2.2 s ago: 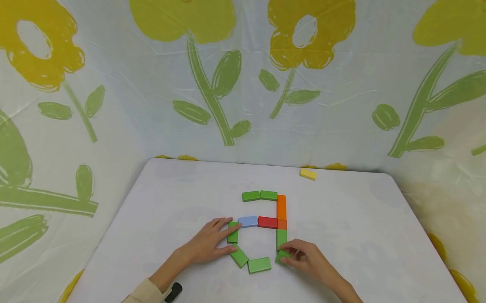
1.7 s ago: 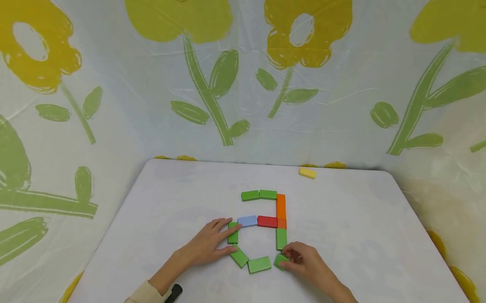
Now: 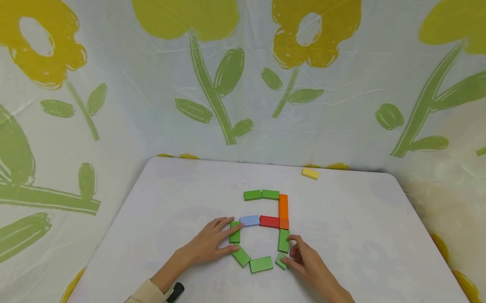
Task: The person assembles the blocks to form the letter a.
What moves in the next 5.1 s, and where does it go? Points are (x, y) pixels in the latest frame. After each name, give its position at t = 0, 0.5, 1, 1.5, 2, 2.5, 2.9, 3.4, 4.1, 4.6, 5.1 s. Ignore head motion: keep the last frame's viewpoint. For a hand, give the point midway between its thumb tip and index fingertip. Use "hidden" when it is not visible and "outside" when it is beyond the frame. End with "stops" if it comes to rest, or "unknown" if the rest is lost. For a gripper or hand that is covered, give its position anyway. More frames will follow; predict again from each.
left hand: (241, 238) (241, 238) (241, 238) (241, 238) (241, 238) (242, 238) (242, 237) (241, 237) (264, 266) stops
right hand: (284, 251) (281, 249) (280, 248) (279, 243) (282, 247) (286, 263) (273, 265) (271, 265) (281, 245) (281, 253) (280, 252)

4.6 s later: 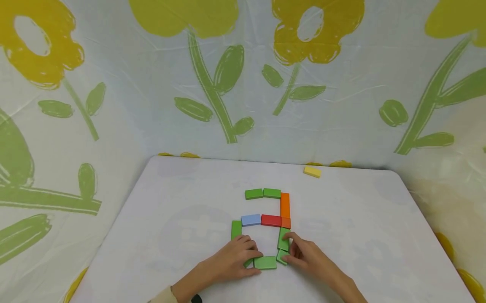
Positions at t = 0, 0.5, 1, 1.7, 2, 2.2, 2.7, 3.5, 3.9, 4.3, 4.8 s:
yellow rectangular block: (312, 172) (312, 172) (312, 172) (312, 172) (312, 172) (312, 172) (312, 172) (311, 170) (310, 175) (312, 182) (314, 193)
left hand: (263, 268) (263, 266) (253, 238) (245, 231) stops
right hand: (283, 252) (282, 251) (293, 234) (304, 205) (309, 195) (310, 189) (316, 176) (315, 172) (315, 174) (317, 181) (320, 193)

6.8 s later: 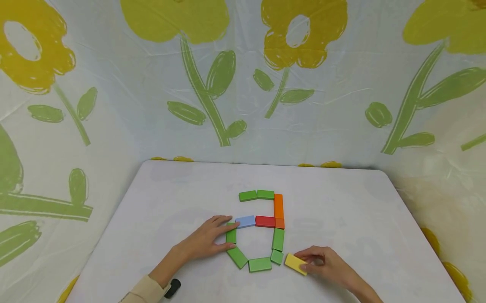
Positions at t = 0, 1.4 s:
right hand: (299, 263) (300, 248)

